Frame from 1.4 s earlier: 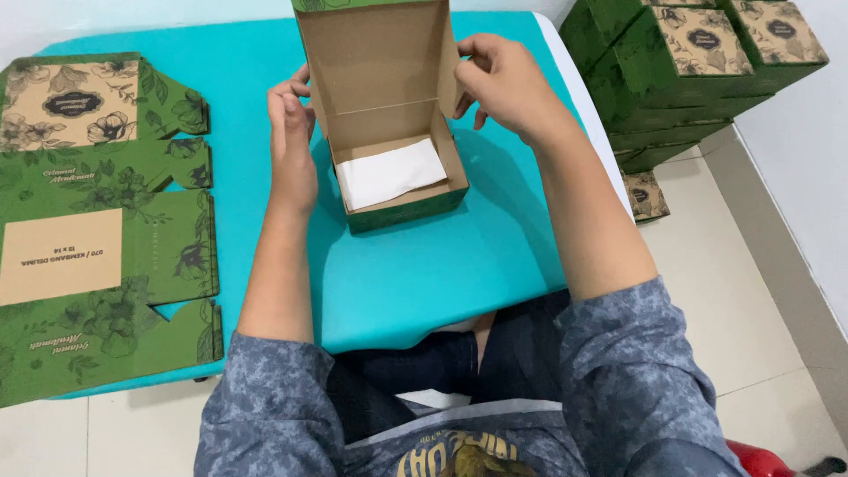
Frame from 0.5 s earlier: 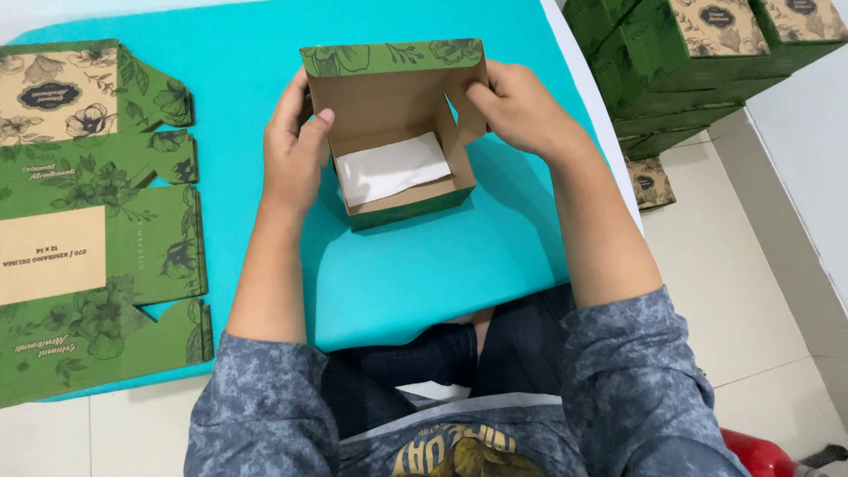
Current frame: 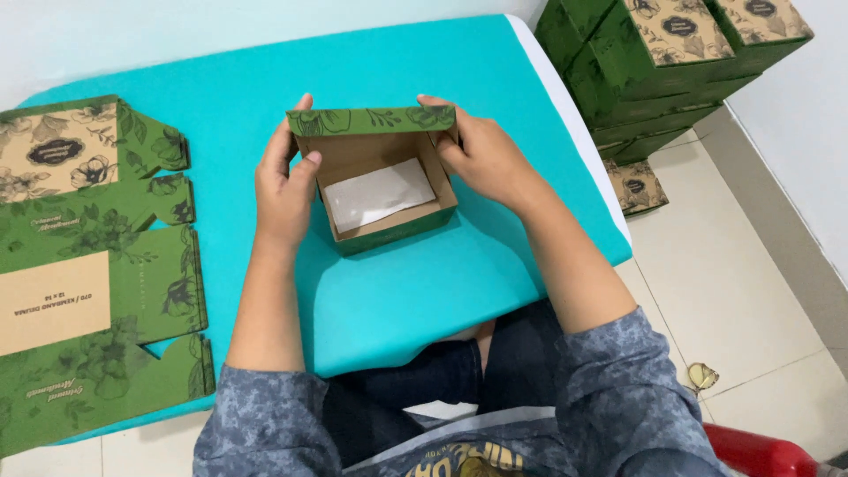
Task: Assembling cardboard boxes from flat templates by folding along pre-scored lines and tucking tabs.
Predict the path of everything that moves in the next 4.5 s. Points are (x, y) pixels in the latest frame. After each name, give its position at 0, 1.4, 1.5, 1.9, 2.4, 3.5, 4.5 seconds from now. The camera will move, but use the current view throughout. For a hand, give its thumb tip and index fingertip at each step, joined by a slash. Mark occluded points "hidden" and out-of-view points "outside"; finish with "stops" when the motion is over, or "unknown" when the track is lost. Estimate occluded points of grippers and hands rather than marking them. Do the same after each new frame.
green floral cardboard box: (382, 176) (382, 144) (383, 143) (381, 145) stops
left hand: (317, 156)/(307, 101) (307, 138)/(297, 127) (309, 138)/(302, 132) (308, 142)/(306, 140) (308, 142)/(303, 139) (300, 137)/(301, 150) (298, 139)/(296, 152)
right hand: (448, 141)/(426, 106) (439, 149)/(449, 103) (437, 150)/(448, 101) (439, 151)/(448, 104) (442, 151)/(448, 108) (436, 152)/(443, 107) (434, 153)/(440, 106)

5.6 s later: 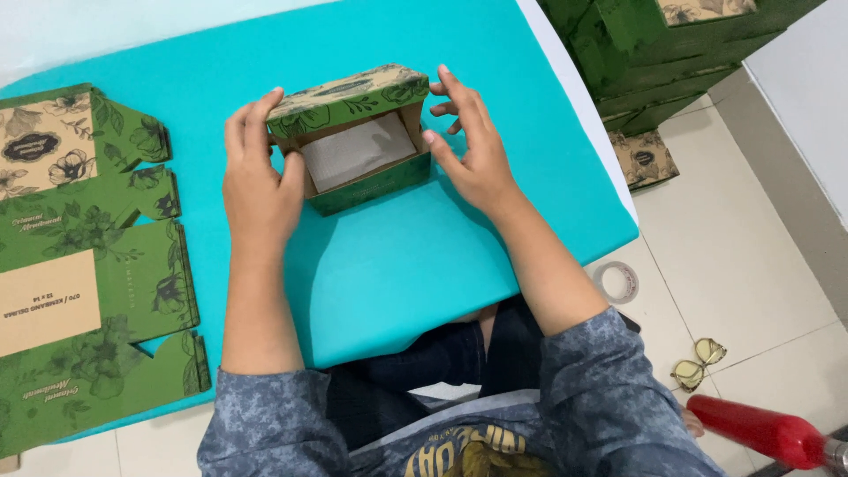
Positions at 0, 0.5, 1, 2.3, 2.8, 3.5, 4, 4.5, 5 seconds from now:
left hand: (286, 161)/(280, 92) (292, 157)/(283, 92) (298, 150)/(282, 95) (299, 145)/(275, 94) stops
right hand: (426, 134)/(442, 70) (427, 126)/(424, 78) (429, 76)/(415, 46) (429, 55)/(413, 37) (429, 57)/(418, 43) (432, 65)/(418, 48) (434, 64)/(419, 41) (434, 66)/(421, 46) (439, 73)/(421, 56)

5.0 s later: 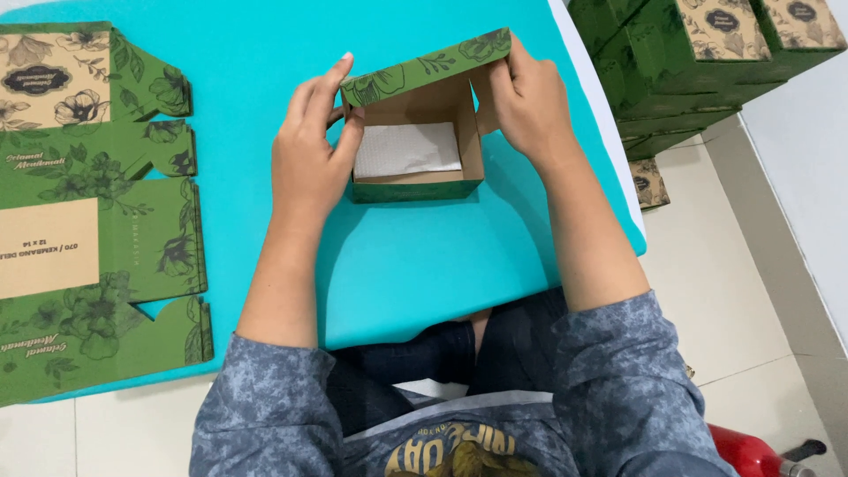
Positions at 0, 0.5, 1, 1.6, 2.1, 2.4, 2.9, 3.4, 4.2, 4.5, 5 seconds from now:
green floral cardboard box: (417, 126) (420, 133) (416, 127) (415, 123) (413, 125) (410, 125) (411, 125) (455, 63) (728, 205) (666, 210) (641, 177)
left hand: (356, 114)/(348, 57) (348, 131)/(353, 68) (373, 181)/(332, 89) (361, 160)/(354, 143) (351, 173)/(351, 163) (350, 172)/(346, 151) (353, 159)/(332, 154) (392, 147)/(366, 92) (382, 210)/(385, 168) (329, 206)/(321, 170) (373, 198)/(369, 164)
right hand: (500, 63)/(481, 44) (482, 105)/(475, 77) (497, 152)/(496, 94) (482, 149)/(477, 141) (480, 158)/(473, 149) (475, 167)/(467, 156) (477, 166)/(468, 148) (486, 145)/(518, 108) (717, 239)/(704, 248) (661, 235)/(649, 242) (660, 213)/(652, 216)

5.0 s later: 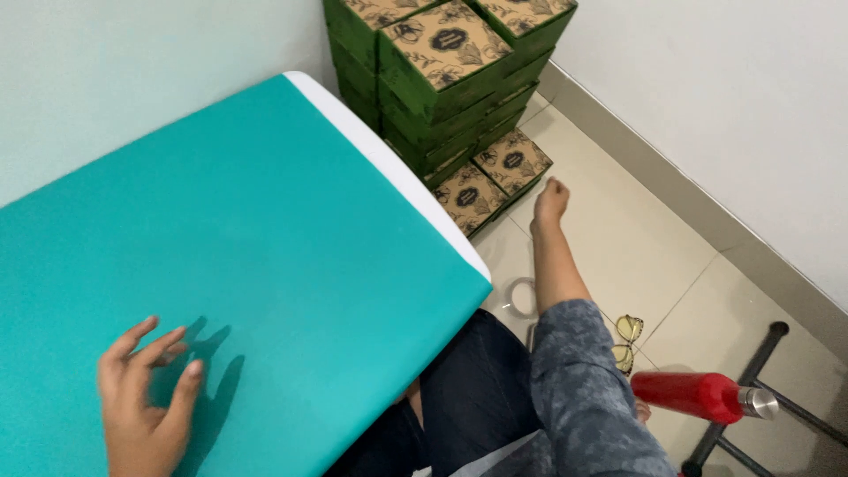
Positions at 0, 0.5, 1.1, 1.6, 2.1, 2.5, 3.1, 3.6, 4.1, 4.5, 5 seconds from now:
flat green cardboard box template: outside outside outside outside outside (157, 292) (198, 270) (132, 316) (154, 271) (134, 281) (134, 278)
left hand: (199, 369)/(178, 337) (142, 366)/(125, 350) outside outside outside (140, 476)/(132, 443) outside (202, 443)/(174, 381) (136, 357)/(109, 338) (172, 358)/(147, 346) (180, 375)/(120, 326)
right hand: (555, 180)/(552, 183) (120, 328)/(59, 306) (142, 332)/(88, 310) (137, 323)/(89, 298) (157, 270)/(142, 234) (257, 195)/(258, 162) (268, 209)/(255, 176) (289, 390)/(249, 340) (266, 275)/(286, 256) (223, 313)/(178, 272) (249, 321)/(193, 224)

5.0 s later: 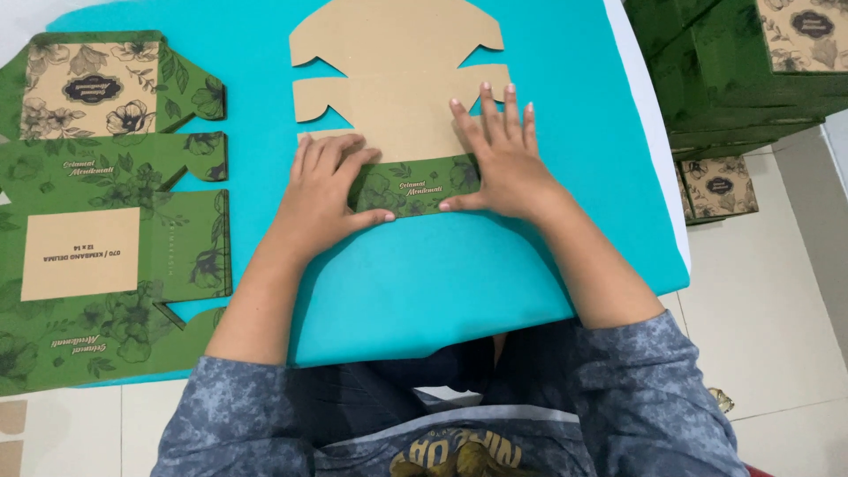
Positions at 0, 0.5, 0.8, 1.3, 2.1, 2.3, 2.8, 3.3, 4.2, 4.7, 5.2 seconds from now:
flat green cardboard box template: (404, 119) (412, 118) (413, 114) (405, 111) (430, 109) (419, 137) (426, 141) (422, 143) (435, 139) (438, 149) (438, 149)
left hand: (391, 220)/(374, 153) (386, 213)/(371, 154) (386, 211)/(364, 162) (370, 193)/(339, 174) (345, 165)/(326, 141) (328, 144)/(298, 107) (369, 170)/(339, 128) (390, 197)/(375, 125) (409, 212)/(380, 140) (354, 175)/(311, 122) (340, 155)/(315, 128)
right hand: (445, 208)/(457, 100) (482, 202)/(496, 112) (492, 193)/(499, 114) (530, 206)/(510, 151) (586, 82)/(558, 65) (531, 130)/(540, 65) (508, 133)/(534, 69) (416, 217)/(394, 204) (503, 237)/(496, 197) (544, 214)/(571, 178) (534, 216)/(549, 180)

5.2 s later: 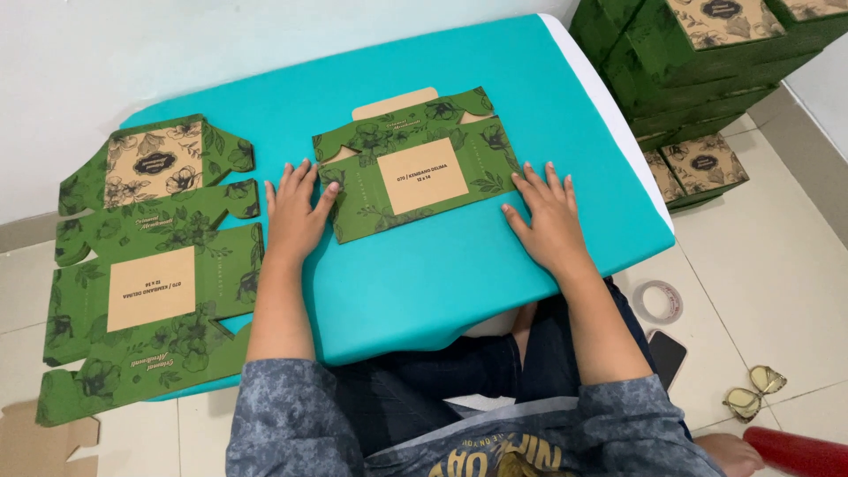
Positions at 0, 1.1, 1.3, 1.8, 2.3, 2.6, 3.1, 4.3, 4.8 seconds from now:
flat green cardboard box template: (415, 166) (415, 166) (415, 166) (415, 166) (418, 166) (409, 151) (406, 126) (401, 130) (397, 131)
left hand: (336, 181)/(317, 166) (332, 178)/(320, 168) (331, 178)/(320, 168) (331, 177)/(319, 168) (336, 183)/(316, 172) (326, 176)/(317, 182) (352, 202)/(327, 160) (385, 204)/(395, 178) (372, 195)/(359, 168)
right hand: (505, 207)/(513, 176) (505, 208)/(513, 178) (505, 208)/(513, 179) (505, 208)/(514, 177) (506, 196)/(528, 159) (503, 163)/(511, 162) (496, 106)/(499, 98) (406, 212)/(392, 174) (455, 213)/(458, 172)

